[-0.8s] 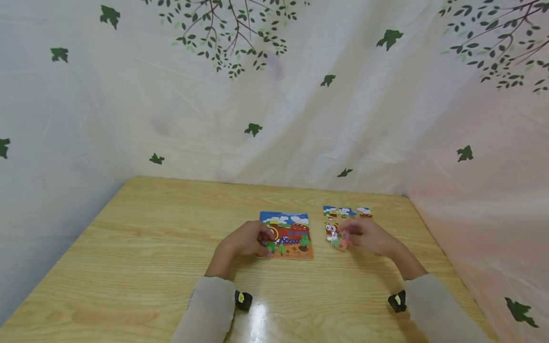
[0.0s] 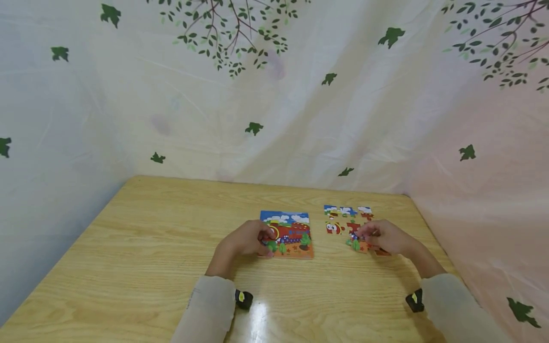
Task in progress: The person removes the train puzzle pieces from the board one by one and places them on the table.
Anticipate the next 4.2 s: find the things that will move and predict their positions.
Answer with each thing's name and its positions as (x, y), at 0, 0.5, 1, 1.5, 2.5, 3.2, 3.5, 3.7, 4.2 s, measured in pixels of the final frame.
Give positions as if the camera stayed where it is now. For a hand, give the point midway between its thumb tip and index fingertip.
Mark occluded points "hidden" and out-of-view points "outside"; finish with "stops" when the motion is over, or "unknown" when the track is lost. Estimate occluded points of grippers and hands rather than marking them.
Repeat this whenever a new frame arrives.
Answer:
right hand: (362, 237) (361, 238) (354, 234) (326, 230) (286, 237) (272, 244) stops

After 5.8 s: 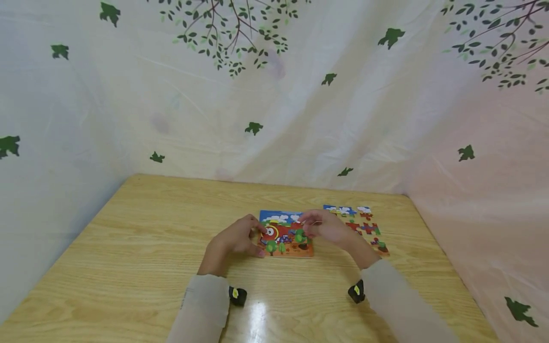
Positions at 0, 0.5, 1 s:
corner puzzle piece with green tree and red train section: (299, 236) (327, 239) (339, 245)
right hand: (302, 225) (331, 228) (341, 236)

